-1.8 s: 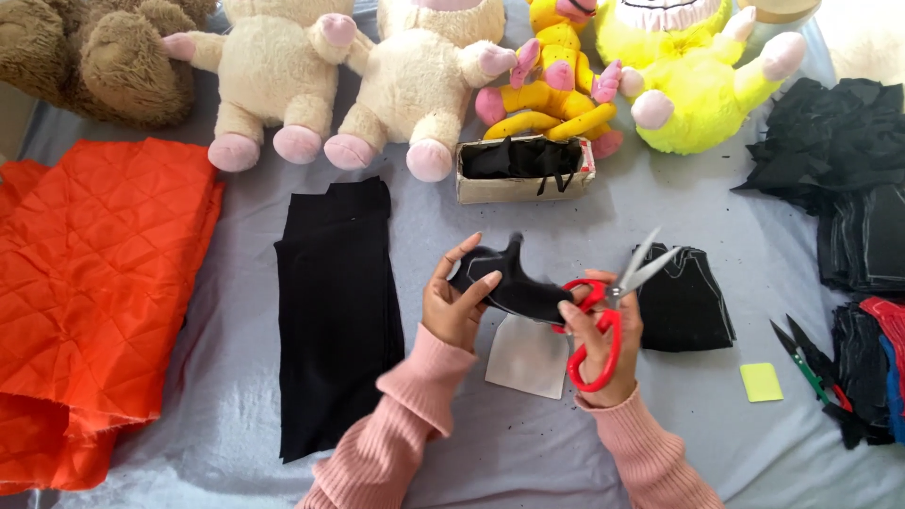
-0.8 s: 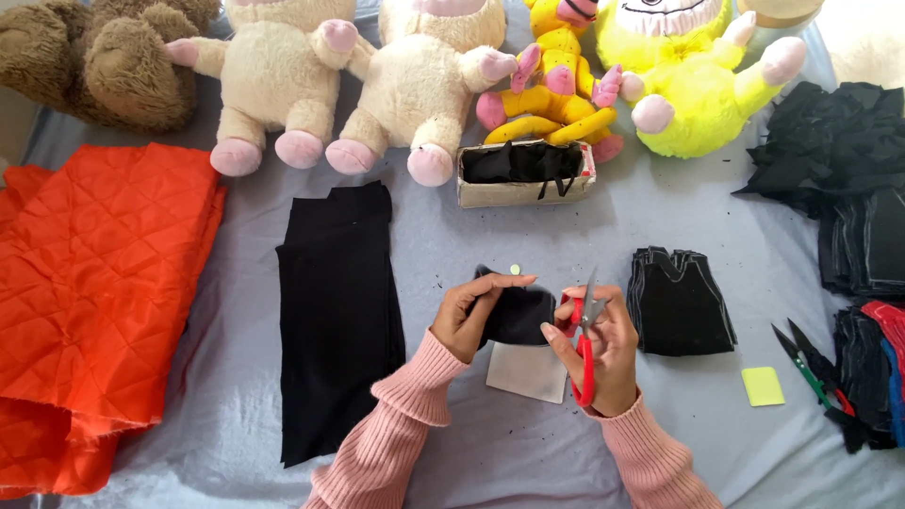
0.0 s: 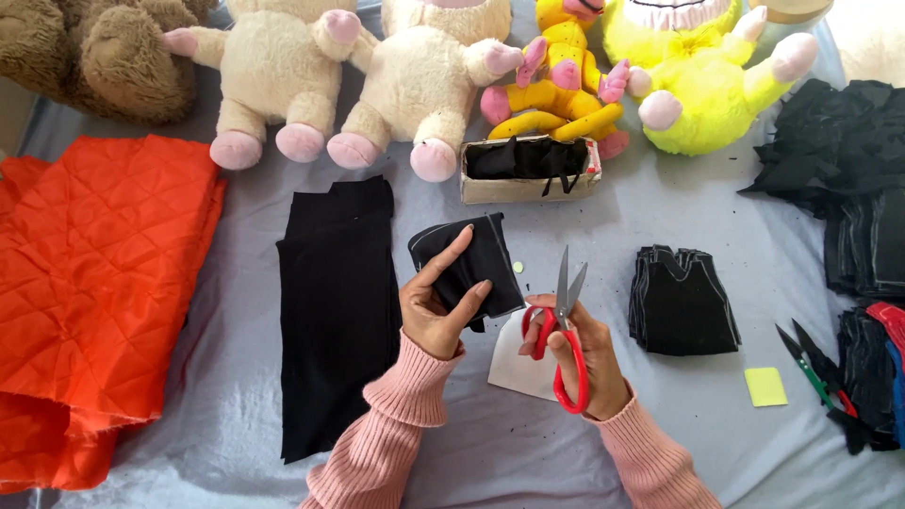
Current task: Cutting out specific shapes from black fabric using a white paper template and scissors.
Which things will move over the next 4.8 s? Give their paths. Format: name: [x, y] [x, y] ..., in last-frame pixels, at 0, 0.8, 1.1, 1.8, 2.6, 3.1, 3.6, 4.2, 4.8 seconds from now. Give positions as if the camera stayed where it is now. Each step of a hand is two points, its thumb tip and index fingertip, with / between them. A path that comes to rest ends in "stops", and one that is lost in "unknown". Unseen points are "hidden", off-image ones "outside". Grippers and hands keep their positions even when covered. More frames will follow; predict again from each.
red-handled scissors: [560, 328] [566, 330] [561, 331] [562, 337] [545, 348] [544, 343] stops
left hand: [490, 285]/[465, 231] [490, 289]/[454, 227] [498, 287]/[453, 219] [500, 290]/[455, 221] [512, 294]/[468, 226] stops
right hand: [551, 334]/[527, 305] [530, 342]/[566, 304] [522, 356]/[560, 312] [527, 368]/[551, 335] [531, 365]/[529, 360] [527, 361]/[534, 362] [525, 362]/[537, 364] stops

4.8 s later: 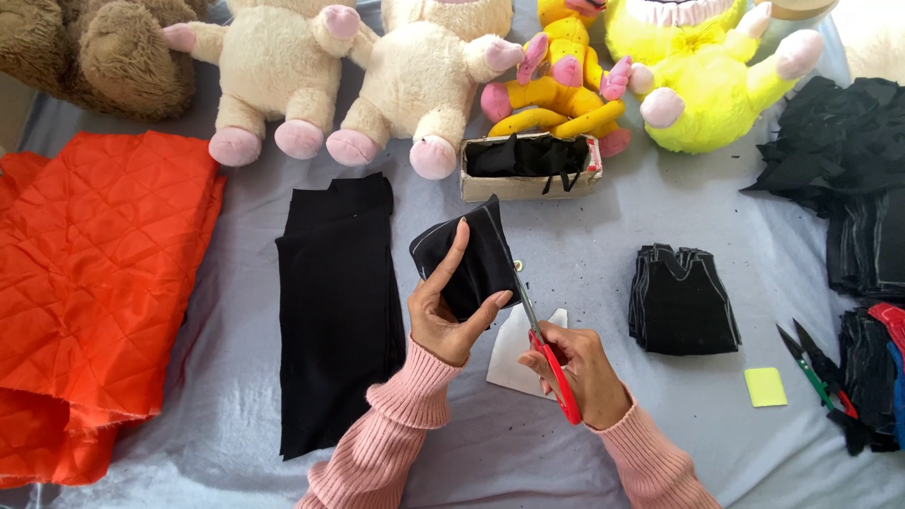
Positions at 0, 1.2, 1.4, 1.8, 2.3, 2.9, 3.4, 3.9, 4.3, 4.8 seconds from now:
black fabric piece with chalk outline: [468, 259] [475, 262] [472, 261] [472, 259] [472, 260] [471, 259] [487, 267] stops
left hand: [509, 293]/[467, 225] [520, 302]/[479, 230] [516, 298]/[473, 230] [515, 297]/[472, 230] [514, 298]/[471, 229] [514, 297]/[472, 230] [525, 309]/[491, 239] stops

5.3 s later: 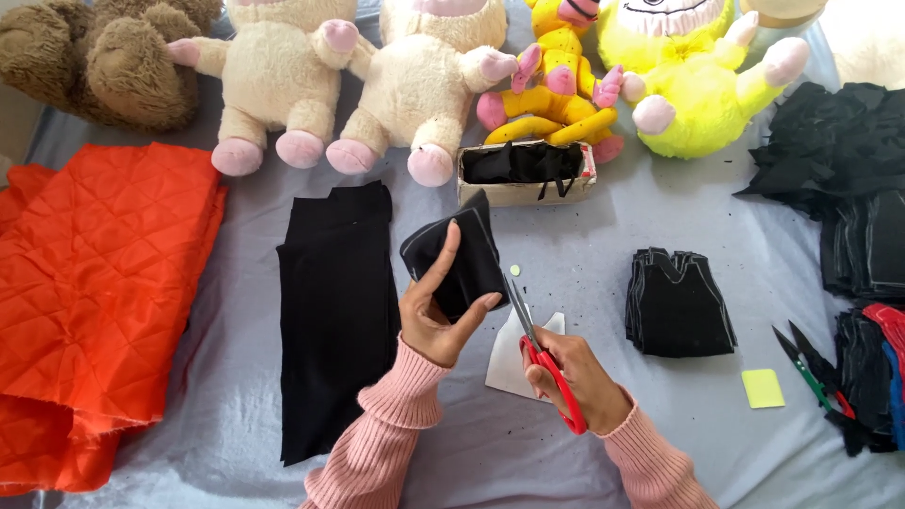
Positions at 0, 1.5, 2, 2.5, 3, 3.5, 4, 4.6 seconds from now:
red-handled scissors: [539, 351] [548, 340] [548, 338] [547, 336] [547, 337] [550, 338] stops
black fabric piece with chalk outline: [455, 260] [494, 276] [492, 276] [491, 275] [491, 276] [498, 278] [505, 282] [505, 282]
left hand: [498, 296]/[453, 228] [531, 319]/[498, 250] [530, 317]/[495, 249] [529, 318]/[495, 249] [529, 318]/[495, 248] [534, 323]/[506, 253] [539, 328]/[514, 259] [540, 328]/[515, 258]
right hand: [530, 369]/[531, 374] [529, 351]/[530, 362] [527, 350]/[533, 364] [528, 348]/[536, 368] [527, 349]/[538, 368] [534, 352]/[524, 355] [540, 347]/[528, 351] [538, 345]/[530, 353]

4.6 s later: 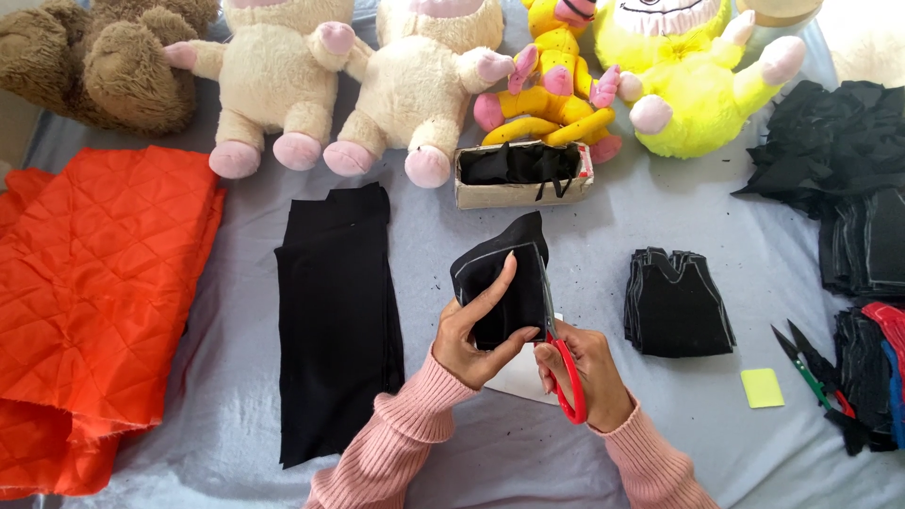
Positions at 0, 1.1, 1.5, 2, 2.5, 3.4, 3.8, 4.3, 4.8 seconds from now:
red-handled scissors: [553, 336] [554, 335] [559, 335] [559, 333] [560, 327] [592, 209] [602, 213] [591, 243] [573, 254]
black fabric piece with chalk outline: [502, 283] [505, 285] [515, 291] [515, 289] [473, 274] [498, 252] [493, 255] [504, 286] [504, 288]
left hand: [537, 329]/[512, 260] [539, 332]/[515, 260] [544, 337]/[525, 266] [540, 336]/[524, 266] [495, 280]/[494, 251] [509, 238]/[506, 170] [478, 234]/[474, 201] [505, 293]/[493, 227] [501, 284]/[489, 234]
right hand: [536, 346]/[529, 354] [540, 346]/[529, 352] [544, 340]/[539, 359] [539, 337]/[541, 363] [547, 330]/[544, 357] [535, 238]/[558, 224] [545, 238]/[568, 228] [545, 259]/[560, 261] [530, 295]/[545, 274]

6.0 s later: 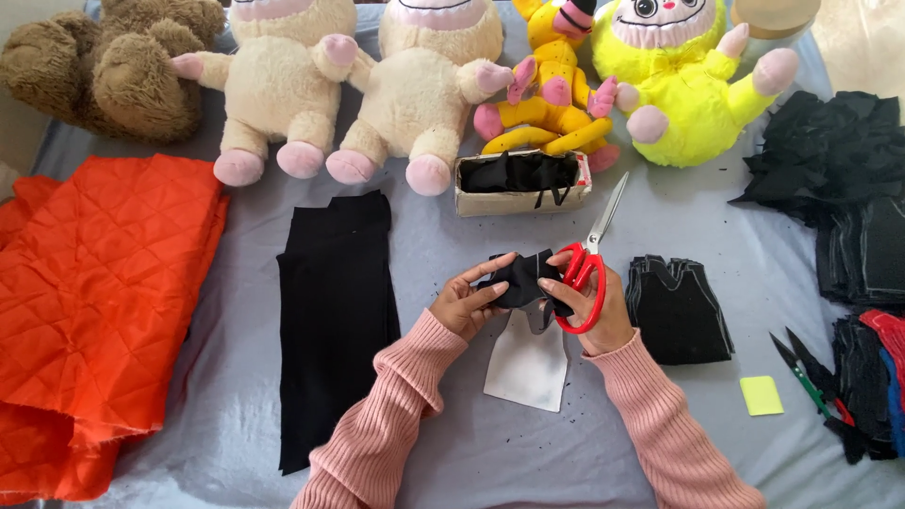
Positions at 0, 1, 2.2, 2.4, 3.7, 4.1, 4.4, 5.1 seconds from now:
red-handled scissors: [588, 254] [561, 263] [525, 311] [520, 327] [526, 310] stops
black fabric piece with chalk outline: [520, 283] [511, 284] [460, 246] [455, 244] [475, 251] stops
left hand: [507, 288]/[511, 255] [507, 292]/[511, 266] [476, 263]/[452, 230] [473, 260]/[449, 227] [489, 278]/[464, 238] stops
right hand: [546, 282]/[558, 257] [534, 300]/[538, 264] [525, 313]/[508, 347] [526, 327]/[502, 364] [522, 317]/[512, 345] stops

